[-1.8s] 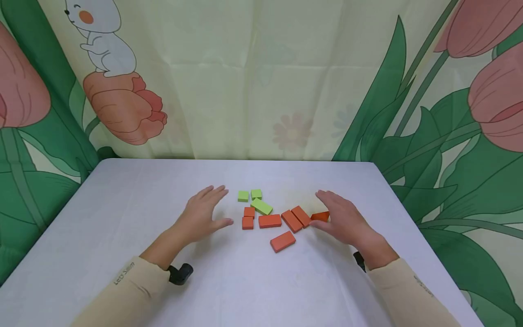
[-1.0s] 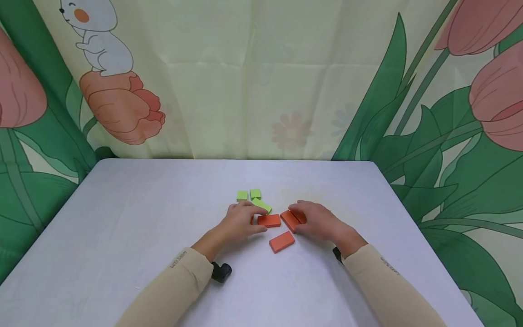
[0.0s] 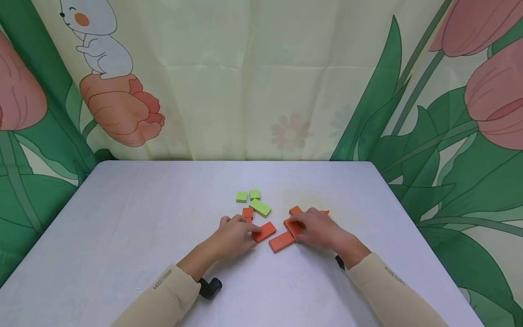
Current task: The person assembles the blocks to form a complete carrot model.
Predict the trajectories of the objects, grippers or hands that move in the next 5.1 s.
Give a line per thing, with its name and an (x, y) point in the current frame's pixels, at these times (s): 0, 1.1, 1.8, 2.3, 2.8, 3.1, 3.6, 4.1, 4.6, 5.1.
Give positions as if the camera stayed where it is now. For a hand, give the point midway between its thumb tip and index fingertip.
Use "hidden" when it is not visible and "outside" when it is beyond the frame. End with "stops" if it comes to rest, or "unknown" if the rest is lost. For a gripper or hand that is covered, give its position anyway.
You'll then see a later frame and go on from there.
red rectangular block: (264, 233) (262, 237) (260, 240) (258, 252) (267, 259) (270, 249) (271, 238) (273, 242) (279, 245) (291, 251)
red rectangular block: (293, 229) (295, 232) (305, 249) (299, 260) (287, 248) (285, 243) (286, 242) (286, 241) (290, 244) (302, 251)
red rectangular block: (281, 242) (281, 242) (281, 242) (281, 242) (275, 233) (276, 225) (278, 217) stops
left hand: (261, 241) (266, 240) (265, 241) (260, 254) (269, 262) (273, 250) (274, 240) (275, 243) (282, 248) (294, 256)
right hand: (295, 231) (296, 235) (305, 250) (300, 261) (288, 249) (285, 244) (287, 243) (289, 242) (292, 245) (304, 251)

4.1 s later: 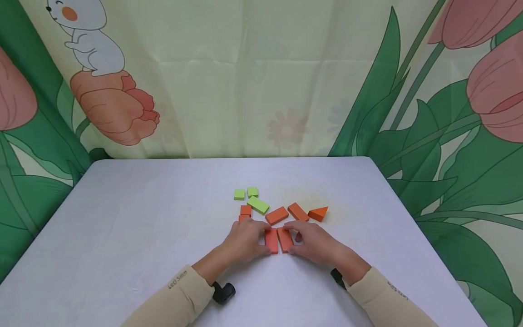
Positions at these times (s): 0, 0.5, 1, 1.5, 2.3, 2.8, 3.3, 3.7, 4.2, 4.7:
red rectangular block: (271, 241) (277, 243) (290, 250) (297, 254) stops
red rectangular block: (285, 240) (289, 242) (301, 249) (308, 253) stops
green rectangular block: (258, 205) (258, 205) (258, 205) (258, 205) (258, 205) (258, 205) (258, 205) (260, 205) (260, 204) (272, 206)
left hand: (274, 242) (280, 247) (293, 254) (301, 257) (256, 221) (245, 202) (250, 198) (260, 203) (260, 202) (273, 204)
right hand: (288, 240) (291, 243) (303, 250) (311, 255) stops

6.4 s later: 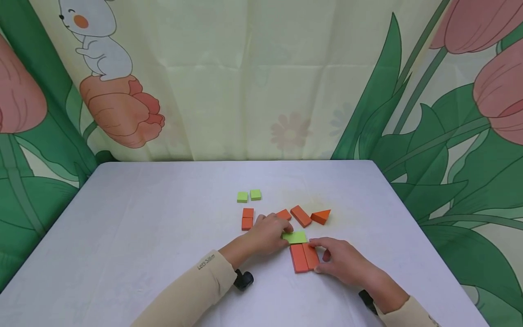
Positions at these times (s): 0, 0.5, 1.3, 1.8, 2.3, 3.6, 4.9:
red rectangular block: (283, 215) (283, 215) (283, 215) (283, 215) (279, 217) (274, 218) (274, 240)
left hand: (293, 240) (295, 242) (293, 238) (291, 231) (277, 218) (277, 218) (276, 239)

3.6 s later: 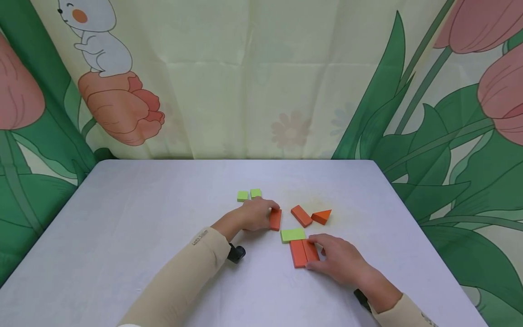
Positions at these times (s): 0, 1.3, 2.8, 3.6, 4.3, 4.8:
red rectangular block: (275, 220) (275, 241) (285, 256) stops
left hand: (277, 218) (277, 240) (287, 259) (287, 256) stops

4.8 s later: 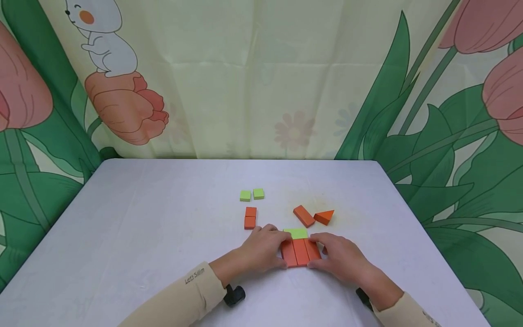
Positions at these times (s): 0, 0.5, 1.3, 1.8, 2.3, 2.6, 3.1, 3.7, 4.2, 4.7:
small green square block: (245, 195) (245, 195) (245, 195) (245, 195) (244, 196) (244, 194) (268, 212) (279, 224) stops
left hand: (293, 254) (293, 253) (260, 213) (249, 193) (248, 196) (248, 193) (272, 213) (284, 225) (283, 226) (281, 222)

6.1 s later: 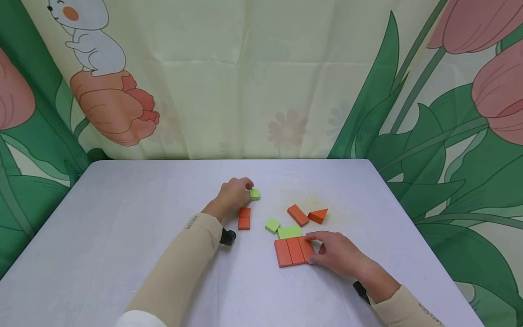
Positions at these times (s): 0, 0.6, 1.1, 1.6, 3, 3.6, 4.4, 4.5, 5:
small green square block: (255, 194) (283, 216) (294, 218) (298, 219) stops
left hand: (254, 193) (285, 213) (294, 215) (298, 213) (307, 220) (294, 218) (253, 217) (252, 217) (243, 218)

